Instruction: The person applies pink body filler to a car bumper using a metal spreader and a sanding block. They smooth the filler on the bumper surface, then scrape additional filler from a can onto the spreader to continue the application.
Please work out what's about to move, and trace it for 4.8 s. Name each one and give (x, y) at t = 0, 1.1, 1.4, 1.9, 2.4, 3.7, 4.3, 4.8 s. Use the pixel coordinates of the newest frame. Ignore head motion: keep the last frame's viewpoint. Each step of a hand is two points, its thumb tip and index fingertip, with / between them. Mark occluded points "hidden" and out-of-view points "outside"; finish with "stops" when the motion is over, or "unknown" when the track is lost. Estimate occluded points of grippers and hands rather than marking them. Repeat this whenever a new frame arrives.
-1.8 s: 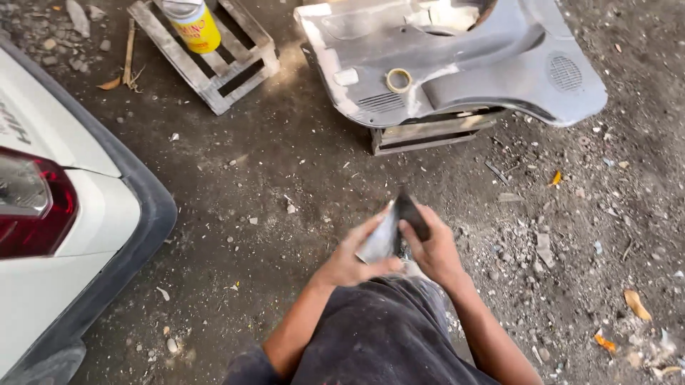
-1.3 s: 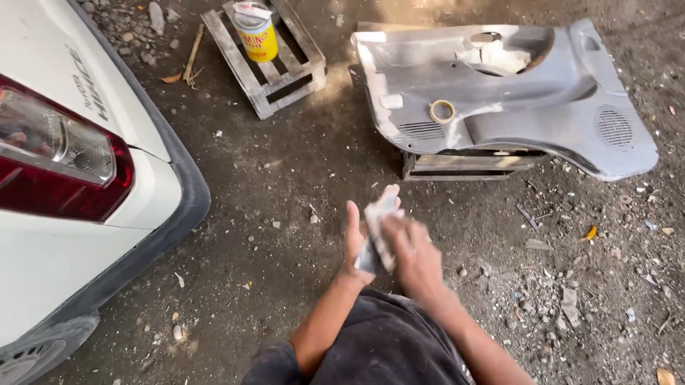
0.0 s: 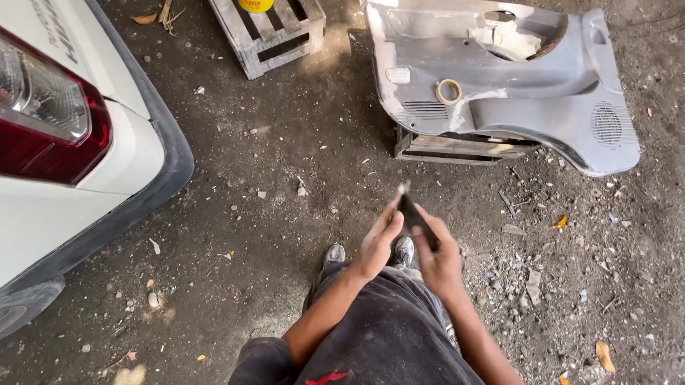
gray metal spreader plate: (401, 197) (373, 227) (357, 181) (342, 44) outside (210, 13) outside outside
stained metal spreader blade: (416, 219) (411, 179) (400, 182) (382, 61) outside (245, 26) outside outside
white hardener tube with red print: outside outside outside outside outside (234, 23) stops
left hand: (396, 212)/(400, 186) (374, 209)/(382, 205) (353, 168)/(358, 162) (340, 40)/(324, 28) outside (198, 16)/(200, 20) outside outside
right hand: (419, 231)/(416, 211) (428, 175)/(420, 187) (409, 170)/(405, 180) (393, 48)/(386, 51) outside (230, 23)/(242, 20) outside outside

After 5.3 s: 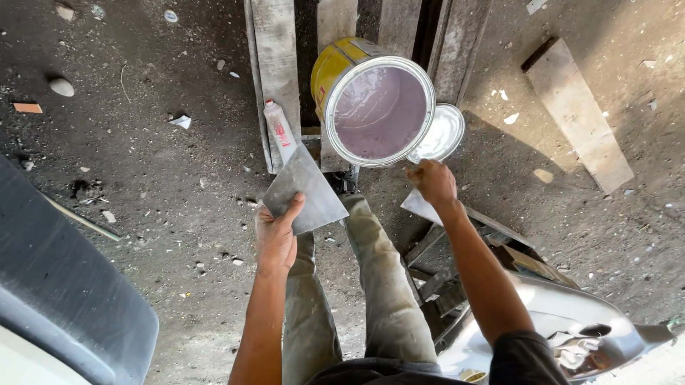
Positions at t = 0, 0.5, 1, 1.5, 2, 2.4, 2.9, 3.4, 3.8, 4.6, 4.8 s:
gray metal spreader plate: (303, 194) (304, 191) (300, 189) (352, 199) (345, 197) (324, 201) (367, 138) (355, 175) (371, 205) (330, 221) (295, 229)
stained metal spreader blade: (423, 206) (430, 319) (408, 266) (378, 112) (376, 122) (374, 130) (425, 185) (405, 167) (460, 169) (350, 165) (307, 168)
round silver can lid: (438, 133) (398, 155) (398, 155) (398, 155) (398, 155) (398, 155) (398, 155) (398, 155) (398, 155) (446, 131) (432, 127)
left hand: (300, 200)/(294, 187) (297, 198)/(295, 187) (297, 199)/(295, 191) (349, 205)/(316, 154) (347, 208)/(313, 152) (323, 209)/(319, 194) (360, 153)/(365, 167) (333, 178)/(343, 166) (352, 199)/(357, 193) (314, 224)/(319, 215) (279, 233)/(286, 227)
right hand: (407, 172)/(420, 178) (396, 297)/(401, 280) (405, 247)/(421, 251) (385, 119)/(374, 102) (345, 96)/(339, 82) (390, 141)/(390, 128) (446, 214)/(431, 200) (415, 199)/(405, 185) (472, 185)/(478, 158) (459, 157)/(460, 158) (412, 184)/(414, 178)

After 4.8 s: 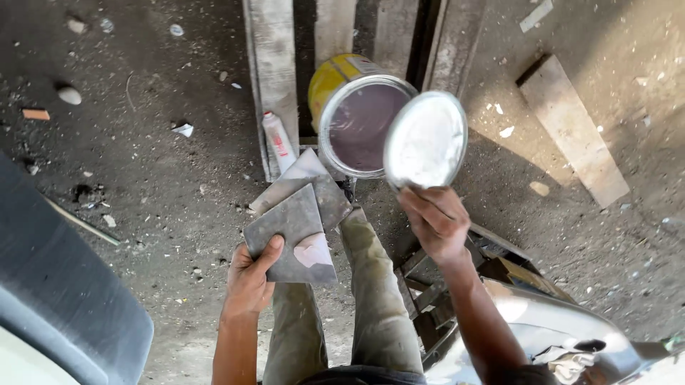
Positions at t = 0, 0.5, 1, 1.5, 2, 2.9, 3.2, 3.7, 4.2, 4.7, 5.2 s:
gray metal spreader plate: (292, 237) (220, 268) (187, 306) outside outside outside outside outside outside hidden hidden
stained metal spreader blade: (305, 179) (220, 211) (160, 254) outside outside hidden outside outside outside hidden hidden
white hardener tube with red print: (279, 142) (279, 142) (289, 184) outside outside outside (536, 317) (371, 144) (365, 150) (368, 163) (368, 163)
round silver can lid: (426, 142) (369, 134) stops
left hand: (277, 241)/(283, 235) (203, 277)/(211, 266) (168, 307)/(184, 298) outside outside unknown
right hand: (406, 196)/(408, 190) (291, 180)/(293, 171) (258, 202)/(258, 173) outside outside outside outside (346, 166)/(353, 124) (307, 170)/(313, 136) unknown

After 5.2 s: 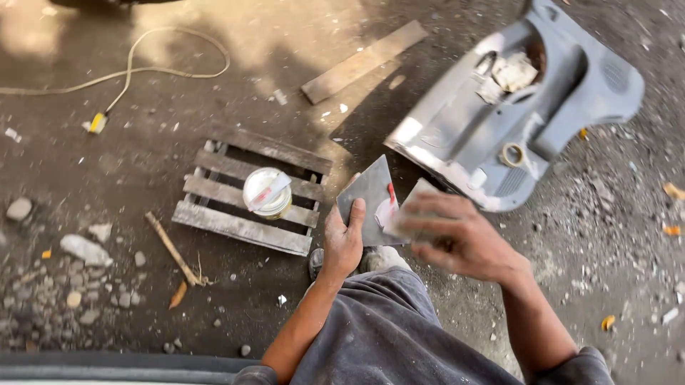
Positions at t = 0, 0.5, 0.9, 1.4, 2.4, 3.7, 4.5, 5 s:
gray metal spreader plate: (370, 203) (498, 235) (533, 244) (594, 263) (535, 259) (553, 258) (547, 277) (523, 267)
stained metal spreader blade: (417, 209) (539, 245) (587, 277) (583, 291) (572, 299) (574, 304) (592, 314) (583, 293)
left hand: (359, 198)/(355, 176) (496, 233)/(490, 209) (524, 235)/(522, 220) (586, 269)/(590, 244) (535, 255)/(528, 235) (549, 264)/(551, 239) (548, 270)/(540, 249) (514, 253)/(514, 248)
right hand: (413, 251)/(398, 226) (527, 281)/(522, 251) (571, 312)/(584, 280) (568, 322)/(573, 294) (560, 337)/(551, 310) (556, 334)/(562, 309) (576, 355)/(572, 330) (573, 327)/(575, 300)

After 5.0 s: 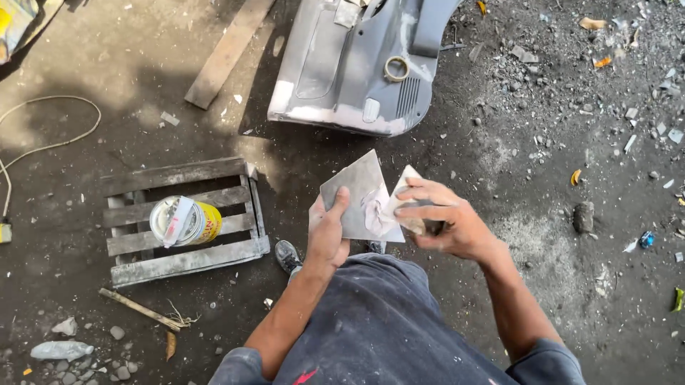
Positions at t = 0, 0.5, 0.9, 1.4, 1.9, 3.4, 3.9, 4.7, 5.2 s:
gray metal spreader plate: (361, 199) (369, 180) (374, 183) (386, 181) (372, 185) (384, 180) (365, 180) (370, 189) (365, 197)
stained metal spreader blade: (409, 201) (400, 201) (397, 206) (409, 210) (403, 216) (399, 202) (400, 215) (406, 208) (418, 202)
left hand: (342, 191)/(348, 183) (364, 178)/(362, 167) (360, 178)/(367, 170) (382, 188)/(382, 162) (360, 183)/(355, 163) (377, 194)/(379, 171) (353, 179)/(349, 158) (362, 183)/(362, 164) (348, 185)/(355, 179)
right hand: (414, 237)/(399, 213) (407, 239)/(384, 212) (396, 243)/(392, 209) (398, 243)/(387, 218) (398, 255)/(393, 223) (394, 237)/(384, 209) (394, 252)/(390, 224) (405, 249)/(392, 223) (413, 245)/(404, 214)

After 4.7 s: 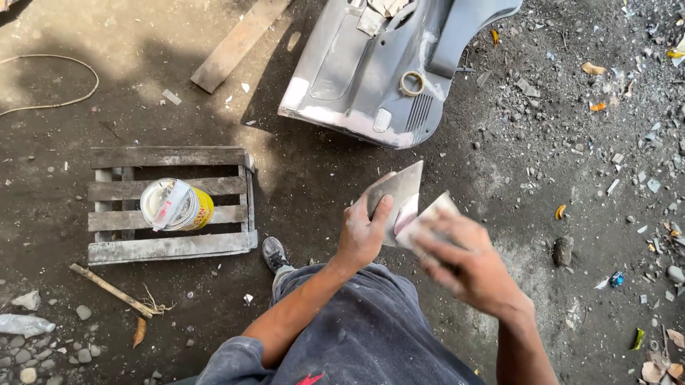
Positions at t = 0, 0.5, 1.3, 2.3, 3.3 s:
gray metal spreader plate: (394, 201) (385, 207) (399, 204) (390, 205) (381, 191)
stained metal spreader blade: (430, 225) (440, 219) (425, 247) (422, 232) (424, 231)
left hand: (389, 194)/(388, 174) (370, 194)/(377, 188) (389, 199)/(389, 176) (384, 204)/(385, 193) (375, 195)/(372, 172)
right hand: (424, 266)/(415, 238) (428, 262)/(425, 230) (415, 282)/(420, 255) (421, 273)/(416, 247) (419, 269)/(412, 241)

